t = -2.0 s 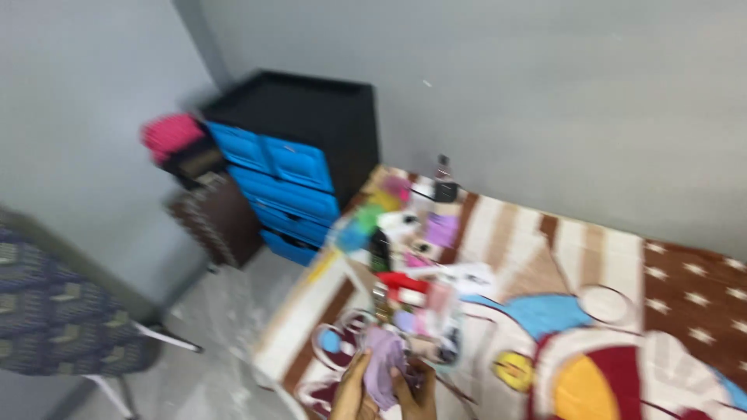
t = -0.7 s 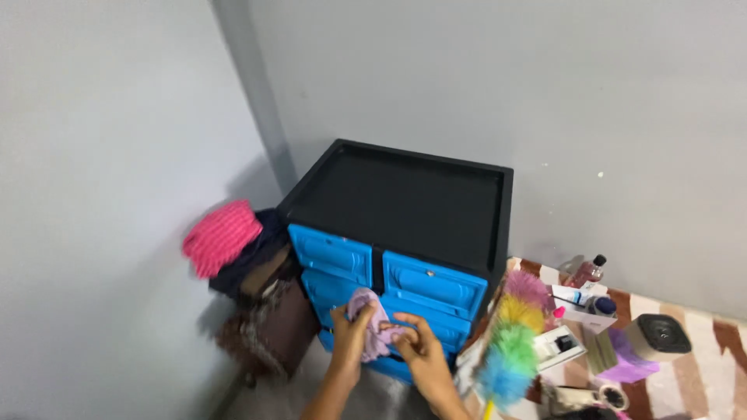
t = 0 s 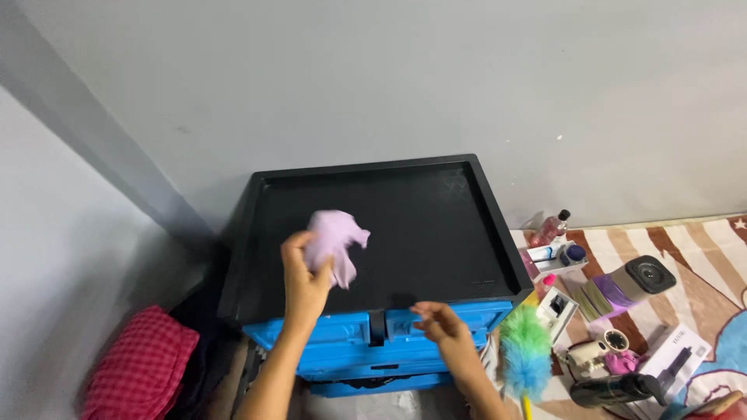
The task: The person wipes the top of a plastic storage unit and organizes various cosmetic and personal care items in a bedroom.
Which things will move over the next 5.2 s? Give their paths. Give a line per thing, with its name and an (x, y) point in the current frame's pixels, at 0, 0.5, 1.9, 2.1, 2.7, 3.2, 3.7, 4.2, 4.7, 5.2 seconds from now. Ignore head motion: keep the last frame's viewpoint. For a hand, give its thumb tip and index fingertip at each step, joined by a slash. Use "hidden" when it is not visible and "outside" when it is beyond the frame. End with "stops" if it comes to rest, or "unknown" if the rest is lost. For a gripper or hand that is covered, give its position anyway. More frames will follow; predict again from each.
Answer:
lilac cleaning cloth: (335, 241) (389, 260) (447, 191) (404, 185) (331, 212) (473, 212) (360, 221) (325, 281) (265, 260) (275, 232)
left hand: (330, 257)/(314, 237) (385, 284)/(400, 267) (462, 205)/(465, 189) (405, 193)/(409, 185) (346, 201)/(339, 188) (497, 217)/(497, 212) (353, 234)/(346, 217) (317, 303)/(321, 285) (256, 280)/(265, 253) (276, 241)/(279, 228)
right hand: (427, 322)/(418, 309) (494, 263)/(493, 254) (492, 248)/(497, 245) (490, 245)/(497, 243) (493, 249)/(499, 248) (525, 254)/(532, 247) (543, 258)/(552, 251) (374, 247)/(372, 238) (354, 251)/(353, 243) (396, 266)/(396, 262)

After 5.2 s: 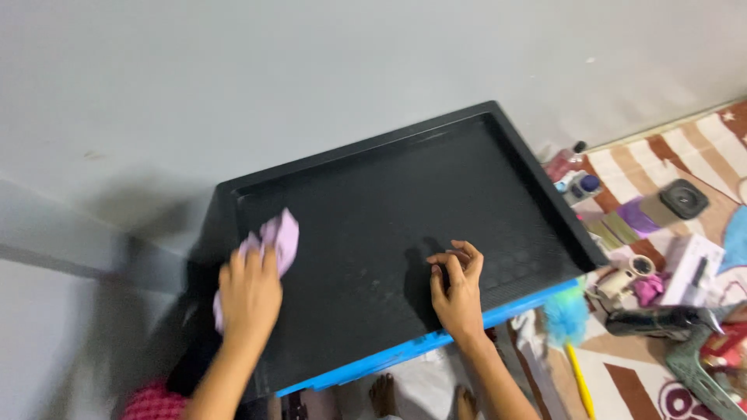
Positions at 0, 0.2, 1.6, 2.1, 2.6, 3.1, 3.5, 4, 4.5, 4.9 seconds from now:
lilac cleaning cloth: (264, 255) (297, 313) (446, 331) (491, 312) (288, 395) (364, 353) (295, 376) (438, 299) (474, 329) (486, 307)
left hand: (269, 267)/(268, 249) (302, 333)/(304, 303) (472, 351)/(490, 332) (482, 325)/(500, 314) (331, 377)/(306, 376) (380, 353)/(357, 347) (326, 353)/(309, 356) (456, 313)/(447, 295) (479, 325)/(503, 316) (521, 299)/(519, 287)
right hand: (436, 267)/(434, 263) (467, 275)/(465, 268) (507, 368)/(510, 360) (545, 328)/(550, 314) (535, 296)/(586, 271) (578, 283)/(619, 262) (551, 291)/(590, 270) (548, 287)/(576, 265) (591, 304)/(577, 273) (571, 328)/(559, 303)

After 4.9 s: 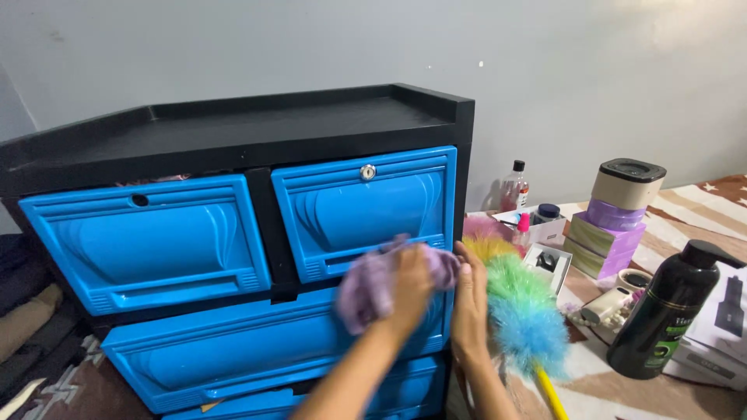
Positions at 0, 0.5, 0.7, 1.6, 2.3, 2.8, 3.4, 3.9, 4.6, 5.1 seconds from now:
lilac cleaning cloth: (385, 283) (218, 317) (161, 352) (235, 359) (451, 374) (369, 375) (431, 386) outside hidden hidden
left hand: (429, 275)/(423, 254) (223, 314)/(216, 306) (227, 331)/(215, 330) (285, 389)/(287, 362) (445, 386)/(456, 375) (347, 383)/(358, 369) (419, 391)/(421, 378) outside outside unknown
right hand: (466, 267)/(456, 247) (431, 294)/(436, 278) (427, 299)/(434, 283) (422, 307)/(442, 277) (441, 372)/(438, 359) (362, 362)/(345, 356) (430, 399)/(406, 390) outside unknown

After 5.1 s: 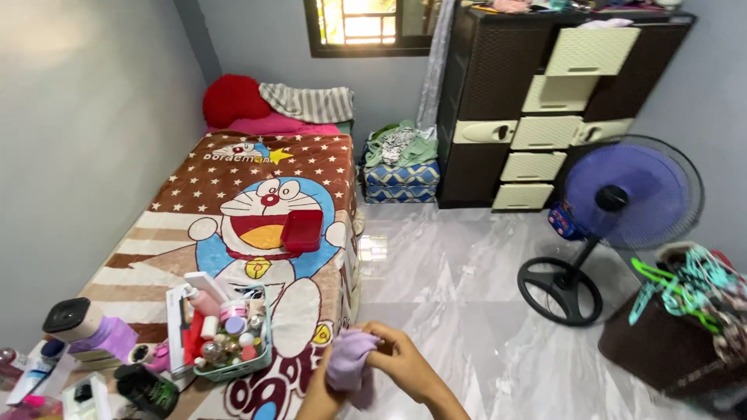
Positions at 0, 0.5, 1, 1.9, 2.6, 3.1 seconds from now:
lilac cleaning cloth: (351, 359) (354, 254) (328, 210) (317, 234) (307, 224) (307, 224)
left hand: (354, 385)/(337, 348) (341, 274)/(327, 248) (316, 233)/(314, 221) (309, 252)/(306, 254) (277, 336)/(272, 342) (255, 406)/(249, 410)
right hand: (363, 359)/(351, 348) (379, 258)/(376, 244) (330, 219)/(332, 217) (316, 257)/(317, 262) (276, 307)/(272, 307) (250, 350)/(244, 354)

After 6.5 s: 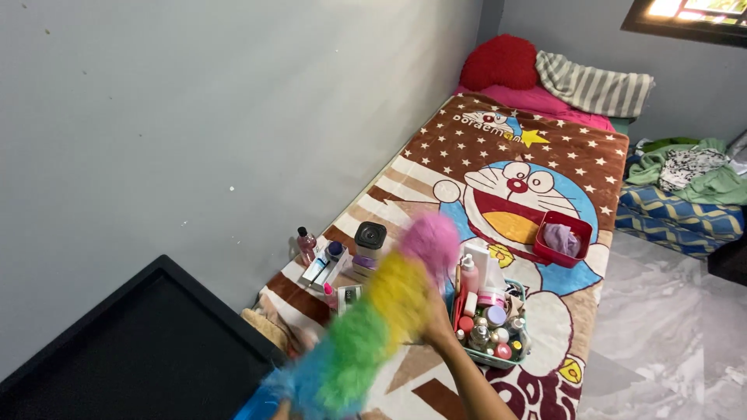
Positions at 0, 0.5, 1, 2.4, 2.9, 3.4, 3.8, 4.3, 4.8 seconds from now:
rainbow feather duster: hidden (341, 278) (358, 295) (412, 328) (342, 303) (396, 304) (386, 326) (335, 302) (340, 299)
black pump bottle with green label: hidden (411, 283) (403, 256) (421, 365) (435, 355) (443, 300) (441, 282) (415, 279) (403, 290)
right hand: (405, 300)/(414, 273) (393, 290)/(411, 257) (390, 261)/(409, 229) (406, 321)/(416, 301) (417, 314)/(427, 297) (420, 292)/(437, 282) (417, 266)/(440, 261) (425, 263)/(443, 257) (415, 286)/(411, 255)

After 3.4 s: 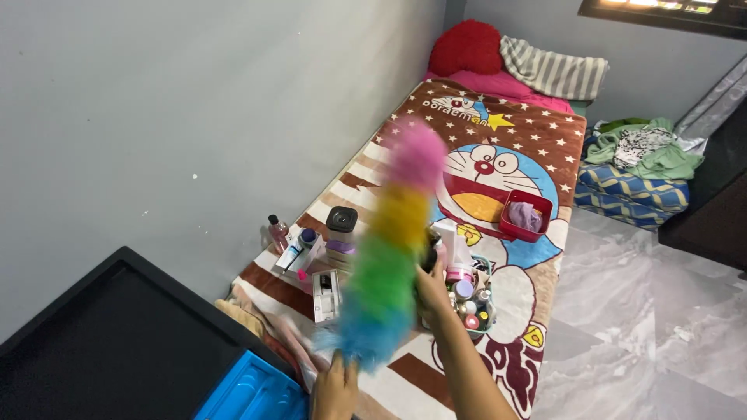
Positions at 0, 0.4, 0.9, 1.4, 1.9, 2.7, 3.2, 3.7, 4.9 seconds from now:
rainbow feather duster: (384, 276) (374, 299) (324, 280) (329, 275) (358, 291) (344, 284) stops
black pump bottle with green label: (428, 268) (426, 252) (401, 250) (392, 258) (406, 254) (194, 318) outside outside hidden
left hand: (345, 355)/(338, 344) (341, 357)/(335, 351) (305, 343)/(303, 349) (293, 356)/(293, 375) (347, 344)/(337, 342) (238, 335)/(168, 326) outside outside (196, 279)/(181, 262)
right hand: (408, 261)/(423, 253) (404, 237)/(424, 232) (411, 233)/(427, 229) (403, 253)/(398, 226) (412, 247)/(411, 227) (182, 330)/(186, 282) outside outside (279, 283)/(273, 282)

